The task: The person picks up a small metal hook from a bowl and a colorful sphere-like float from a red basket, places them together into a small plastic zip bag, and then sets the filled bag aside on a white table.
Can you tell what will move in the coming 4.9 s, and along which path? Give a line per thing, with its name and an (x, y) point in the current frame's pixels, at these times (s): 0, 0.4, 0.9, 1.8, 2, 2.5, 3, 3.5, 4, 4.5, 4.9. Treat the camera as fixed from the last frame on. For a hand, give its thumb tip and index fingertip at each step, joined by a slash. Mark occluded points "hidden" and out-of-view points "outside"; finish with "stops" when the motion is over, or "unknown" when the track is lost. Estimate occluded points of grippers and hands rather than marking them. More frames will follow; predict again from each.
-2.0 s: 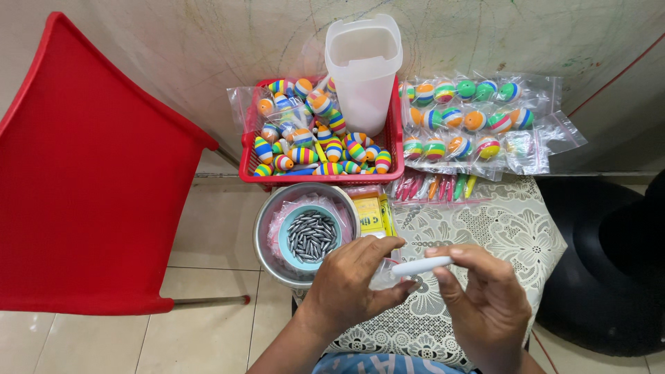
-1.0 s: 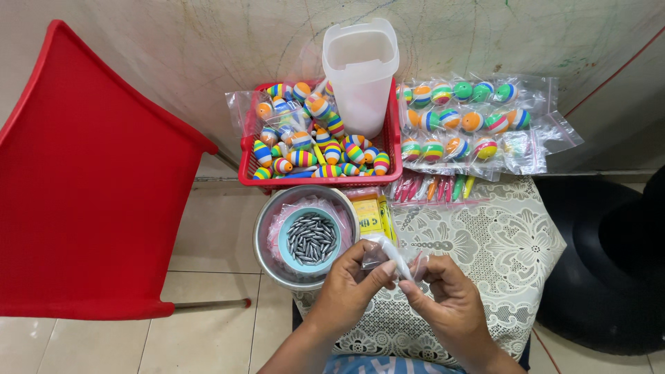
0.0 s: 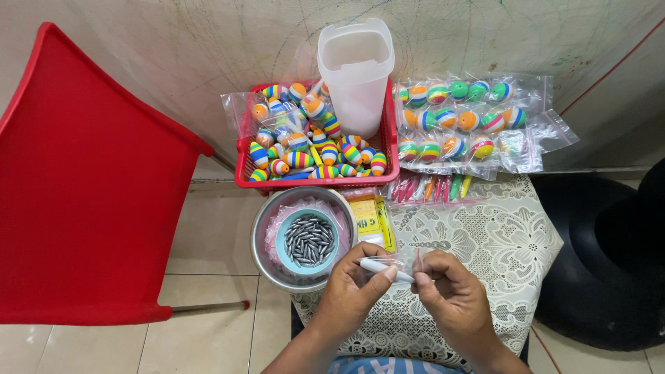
white slender fishing float: (386, 270) (384, 266) (387, 271) (396, 276) (396, 277) hidden hidden hidden (395, 275) (500, 210) (488, 182)
small clear zip bag: (393, 266) (393, 262) (393, 269) (393, 275) (394, 275) (399, 272) (397, 280) (394, 275) (402, 275) (498, 211) (487, 186)
left hand: (392, 272)/(388, 262) (390, 268)/(386, 260) (387, 282)/(386, 259) (405, 282)/(396, 270) (408, 284)/(399, 270) (397, 275)/(395, 271) (394, 282)/(393, 279) (377, 272)/(379, 268) (393, 270)/(393, 270) (383, 277)/(381, 265) (386, 279)/(386, 270)
right hand: (419, 279)/(418, 275) (420, 271)/(420, 268) (418, 274)/(420, 275) (413, 270)/(413, 265) (415, 271)/(415, 270) (401, 279)/(396, 279) (404, 287)/(406, 291) (410, 289)/(413, 293) (400, 292)/(400, 277) (503, 224)/(503, 218) (486, 196)/(489, 194)

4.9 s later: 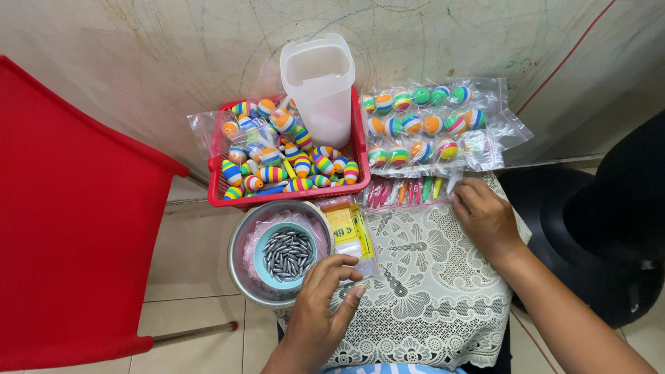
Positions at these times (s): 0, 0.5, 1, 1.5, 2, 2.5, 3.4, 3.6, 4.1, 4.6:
zip bag with striped round float: (219, 130) (219, 130) (219, 130) (219, 130) (219, 130) (219, 130) (219, 130) (219, 130) (215, 129) (184, 95)
left hand: (360, 287)/(360, 278) (366, 289)/(365, 281) (360, 290)/(358, 281) (360, 290)/(356, 283) (347, 281)/(346, 274) (294, 197)/(292, 197) (279, 204)/(276, 203) (280, 202)/(274, 202) (262, 148)/(237, 130) (188, 108)/(147, 92)
right hand: (453, 196)/(457, 194) (445, 208)/(447, 193) (448, 207)/(447, 193) (454, 205)/(451, 193) (466, 210)/(457, 212) (414, 254)/(404, 260) stops

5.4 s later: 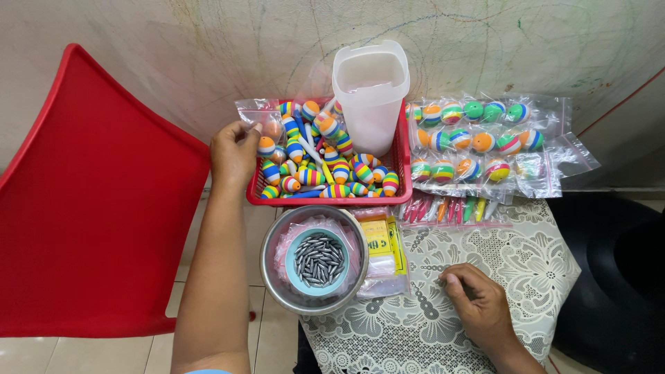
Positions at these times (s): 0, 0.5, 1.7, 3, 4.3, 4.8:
zip bag with striped round float: (261, 127) (239, 124) (255, 112) (283, 121) (285, 134) (285, 134)
left hand: (257, 125)/(258, 134) (218, 110)/(239, 118) (239, 101)/(246, 105) (278, 112)/(267, 111) (310, 166)/(322, 153) (318, 150)/(325, 151)

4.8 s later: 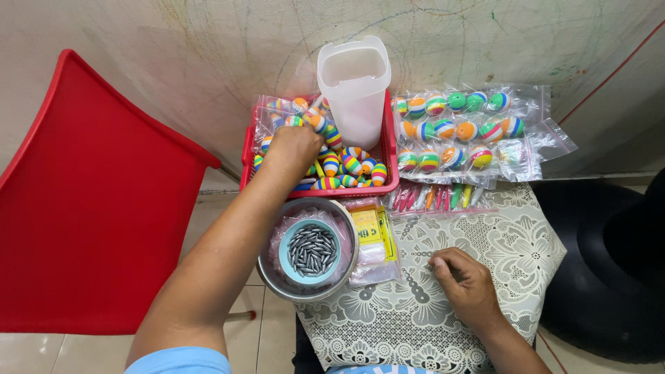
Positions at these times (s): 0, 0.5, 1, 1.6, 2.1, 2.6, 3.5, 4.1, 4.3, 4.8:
white slender fishing float: hidden (305, 141) (298, 249) hidden hidden hidden hidden (299, 253) stops
small clear zip bag: hidden hidden hidden hidden hidden hidden (332, 227) (375, 265) (382, 267) (385, 272)
left hand: (308, 144)/(315, 145) (301, 151)/(291, 146) (299, 250)/(293, 244) (344, 243)/(336, 222) (344, 231)/(342, 224) (341, 227)/(336, 226) (315, 225)/(316, 229) (356, 266)/(364, 261) (364, 263)/(364, 265) (396, 308)/(376, 244)
right hand: (436, 262)/(428, 267) (436, 261)/(428, 266) (434, 261)/(427, 266) (435, 263)/(428, 268) (434, 263)/(427, 268) (433, 264)/(426, 269) (434, 268)/(428, 267) (403, 266)/(396, 264) (408, 266)/(404, 257) (412, 273)/(413, 280)

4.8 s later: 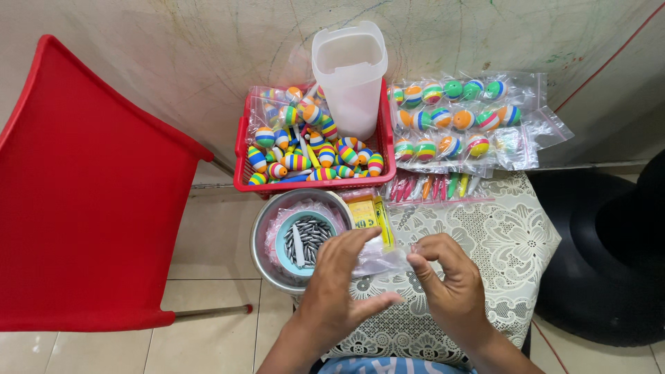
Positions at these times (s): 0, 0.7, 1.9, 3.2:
small clear zip bag: (384, 261) (400, 281) (395, 273) (299, 251)
left hand: (397, 296)/(375, 233) (411, 280)/(407, 255) (408, 282)/(399, 253) (324, 264)/(301, 226)
right hand: (412, 262)/(413, 269) (402, 328)/(445, 279) (393, 290)/(392, 286) (326, 250)/(316, 233)

